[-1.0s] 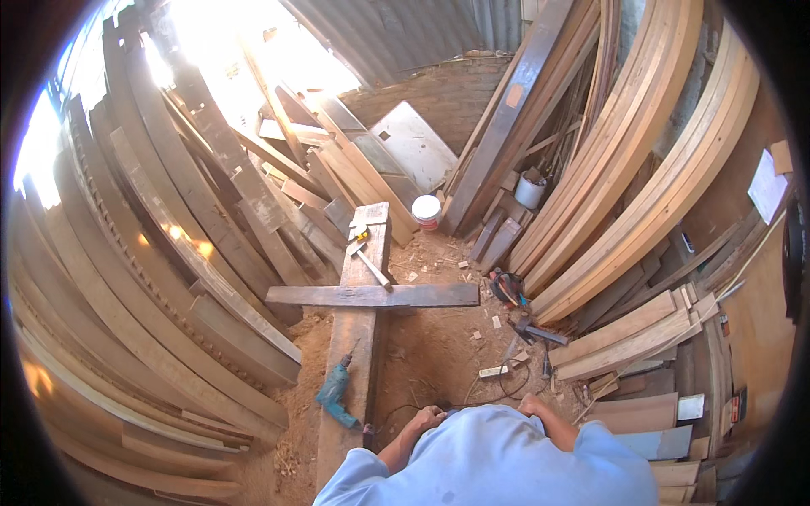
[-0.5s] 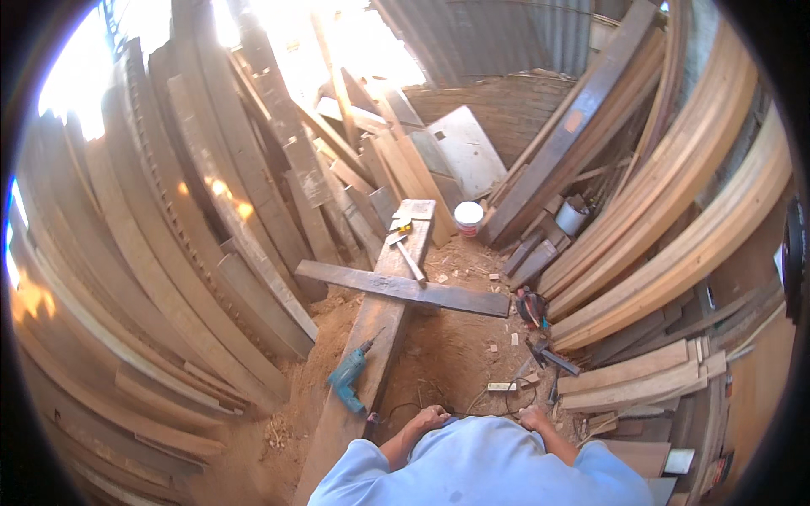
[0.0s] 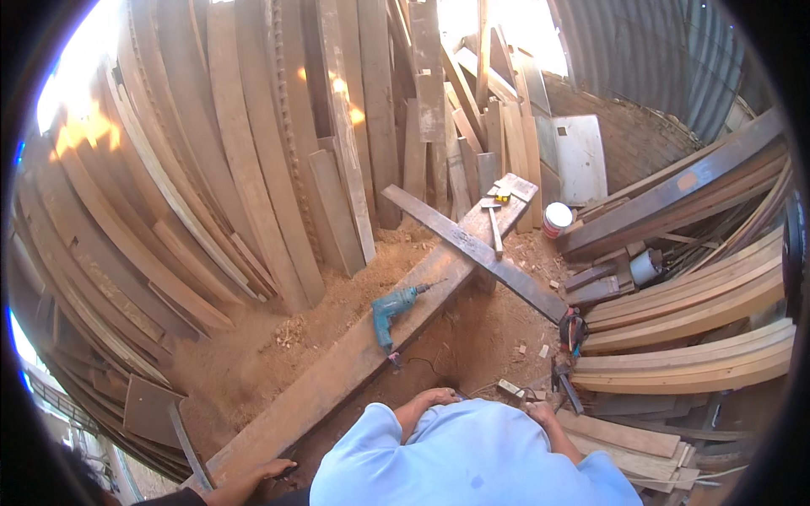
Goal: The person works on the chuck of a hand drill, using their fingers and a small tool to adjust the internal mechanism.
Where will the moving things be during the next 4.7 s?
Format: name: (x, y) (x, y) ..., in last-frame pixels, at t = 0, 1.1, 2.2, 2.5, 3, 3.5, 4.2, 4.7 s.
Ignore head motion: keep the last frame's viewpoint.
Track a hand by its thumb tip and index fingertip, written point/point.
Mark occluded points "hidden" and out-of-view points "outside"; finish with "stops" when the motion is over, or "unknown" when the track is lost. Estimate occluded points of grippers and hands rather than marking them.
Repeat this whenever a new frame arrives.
left hand: (462, 401)/(455, 398) (483, 402)/(494, 402) (410, 400)/(407, 395) (438, 415)/(436, 414) (424, 403)/(415, 404) (454, 393)/(450, 400) (367, 370)/(456, 407) (492, 363)/(517, 357)
right hand: (526, 402)/(526, 412) (510, 416)/(507, 418) (532, 401)/(536, 409) (506, 422)/(512, 424) (526, 425)/(532, 429) (516, 419)/(518, 425) (510, 432)/(512, 428) (515, 423)/(520, 429)

